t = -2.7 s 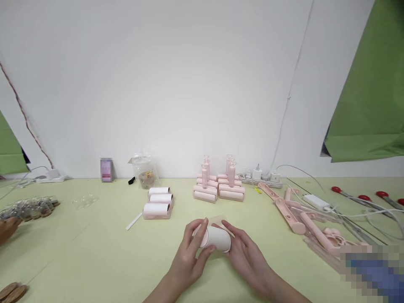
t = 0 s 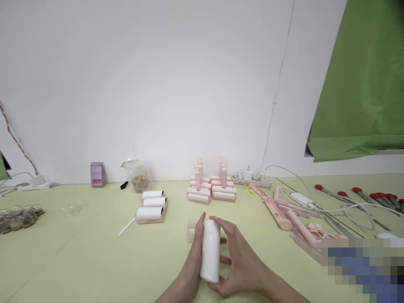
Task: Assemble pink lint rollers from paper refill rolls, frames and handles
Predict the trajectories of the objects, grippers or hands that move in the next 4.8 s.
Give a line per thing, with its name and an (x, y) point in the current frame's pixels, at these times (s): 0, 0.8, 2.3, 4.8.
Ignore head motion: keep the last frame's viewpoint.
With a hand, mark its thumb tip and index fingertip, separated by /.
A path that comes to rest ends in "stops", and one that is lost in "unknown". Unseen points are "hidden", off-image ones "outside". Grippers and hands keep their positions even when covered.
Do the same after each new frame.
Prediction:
white paper refill roll: (211, 250) (197, 234) (195, 231) (190, 234)
pink roller frame: (278, 213) (260, 197) outside (224, 246)
left hand: (200, 222)/(203, 216) (188, 215)/(191, 214) (188, 215)/(189, 210) (178, 218)/(194, 226)
right hand: (217, 284)/(214, 218) (261, 192)/(257, 200) outside (209, 251)/(206, 244)

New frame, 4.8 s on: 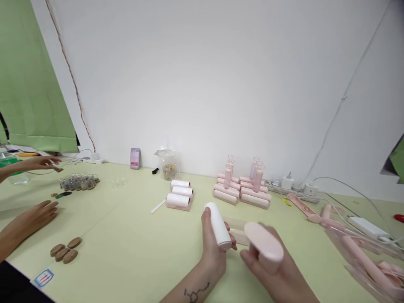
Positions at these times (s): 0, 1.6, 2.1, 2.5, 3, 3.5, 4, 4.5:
white paper refill roll: (218, 226) hidden hidden (257, 262) (250, 241) (242, 254) (254, 265) (253, 264)
translucent roller cover: (236, 231) (236, 231) (236, 231) (236, 231) (256, 261) (243, 260) (254, 270) (253, 270)
pink roller frame: (264, 247) hidden hidden (273, 257) (250, 228) (243, 244) (253, 252) (253, 252)
translucent pink handle: hidden hidden hidden hidden hidden hidden (325, 215) (293, 225)

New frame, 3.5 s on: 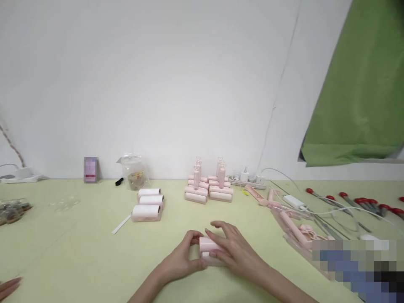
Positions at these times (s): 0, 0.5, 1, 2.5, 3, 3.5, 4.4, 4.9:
white paper refill roll: (211, 256) (223, 263) (222, 262) (226, 271) (219, 272) stops
translucent roller cover: (213, 262) (223, 268) (222, 268) (228, 275) (219, 278) stops
pink roller frame: (213, 244) (222, 249) (222, 249) (218, 259) (218, 258) (220, 262) stops
translucent pink handle: hidden (272, 201) (251, 215) (226, 233) (216, 237) stops
pink heart-loop handle cap: hidden hidden hidden hidden hidden (302, 220) (224, 209) (219, 220)
left hand: (206, 266)/(204, 239) (203, 274)/(203, 245) (205, 275)/(207, 242) (219, 289)/(205, 262) (216, 254)/(200, 208) (238, 236)/(223, 242) (236, 242)/(225, 245) (232, 247)/(228, 229)
right hand: (215, 246)/(208, 230) (267, 204)/(268, 201) (245, 213)/(250, 216) (218, 233)/(227, 235) (293, 212)/(296, 216) (304, 209)/(309, 217) (220, 210)/(220, 216) (216, 225)/(216, 228)

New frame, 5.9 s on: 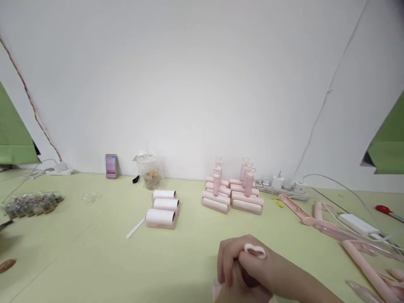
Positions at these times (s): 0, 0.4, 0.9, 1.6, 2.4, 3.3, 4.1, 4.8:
white paper refill roll: hidden hidden outside outside (251, 220) stops
translucent roller cover: hidden hidden outside outside (251, 224) stops
pink roller frame: hidden hidden outside (246, 302) (251, 210) stops
translucent pink handle: (250, 278) (250, 280) (250, 283) (252, 286) (254, 197) stops
pink heart-loop handle cap: (255, 252) (260, 254) (261, 282) (257, 265) (256, 181) stops
white paper refill roll: (160, 216) (160, 216) (160, 216) (160, 216) (167, 220) (263, 280) (279, 299) outside
translucent roller cover: (160, 225) (160, 225) (160, 225) (160, 225) (168, 229) (243, 280) (237, 267) (237, 267)
left hand: (250, 285)/(251, 277) (235, 263)/(227, 264) (270, 292)/(260, 274) (244, 284)/(239, 238) (167, 231)/(153, 213) (244, 231)/(227, 247) (248, 286)/(245, 256) (245, 267)/(254, 270)
right hand: (241, 268)/(233, 289) (229, 263)/(239, 282) (250, 269)/(249, 287) outside/(249, 290) (256, 223)/(266, 203) (257, 254)/(244, 269) (266, 282)/(253, 275) outside

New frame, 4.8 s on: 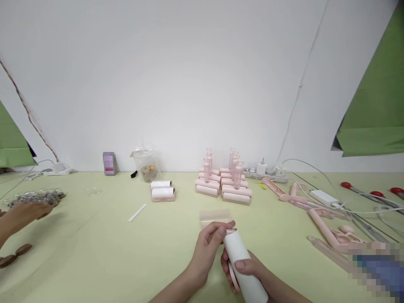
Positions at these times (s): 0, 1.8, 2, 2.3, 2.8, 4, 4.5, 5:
white paper refill roll: (245, 266) (244, 243) (233, 263) (227, 257) (210, 233) (220, 263) (222, 275) (232, 240)
pink roller frame: (275, 189) (275, 189) (275, 189) (273, 186) hidden (235, 273) (239, 287) (245, 240)
left hand: (225, 225)/(233, 229) (225, 234)/(221, 213) (234, 235)/(234, 229) (228, 230)/(234, 231) (205, 211)/(212, 214) (227, 295)/(228, 254) outside/(233, 271) (219, 241)/(204, 206)
right hand: (235, 263)/(226, 262) (237, 272)/(240, 210) (235, 247)/(236, 201) (264, 174)/(266, 169) unknown

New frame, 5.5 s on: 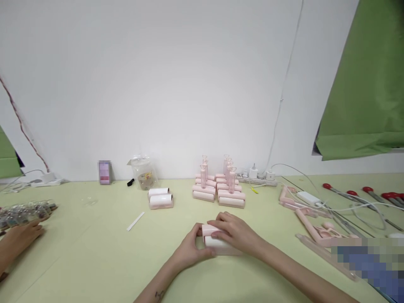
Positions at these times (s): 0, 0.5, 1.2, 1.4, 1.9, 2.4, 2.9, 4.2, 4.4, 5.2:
white paper refill roll: (220, 242) (226, 252) (227, 253) (227, 253) (227, 255) (227, 255) (230, 259) (229, 268) stops
translucent roller cover: (223, 250) (226, 258) (225, 261) (225, 262) (224, 263) (224, 263) (230, 269) (231, 272) (229, 270) (226, 274)
pink roller frame: (217, 230) (225, 241) (225, 242) (225, 243) (222, 245) (224, 245) (225, 251) (234, 257) (231, 253) (231, 256)
translucent pink handle: hidden (290, 201) (237, 222) (230, 232) (227, 238) (226, 236) (225, 234) (223, 226) (221, 226) (223, 229)
pink heart-loop handle cap: hidden hidden hidden hidden hidden hidden hidden (323, 223) (318, 223) (219, 217)
left hand: (214, 254)/(209, 232) (215, 260)/(212, 239) (217, 263)/(212, 238) (218, 263)/(212, 238) (218, 265)/(212, 239) (219, 264)/(211, 238) (221, 268)/(210, 248) (234, 227)/(229, 234) (231, 225)/(228, 234) (234, 225)/(230, 237)
right hand: (212, 235)/(205, 228) (285, 201)/(289, 208) (236, 221)/(232, 218) (231, 236)/(230, 237) (232, 235)/(232, 239) (230, 235)/(226, 237) (229, 252)/(228, 242) unknown

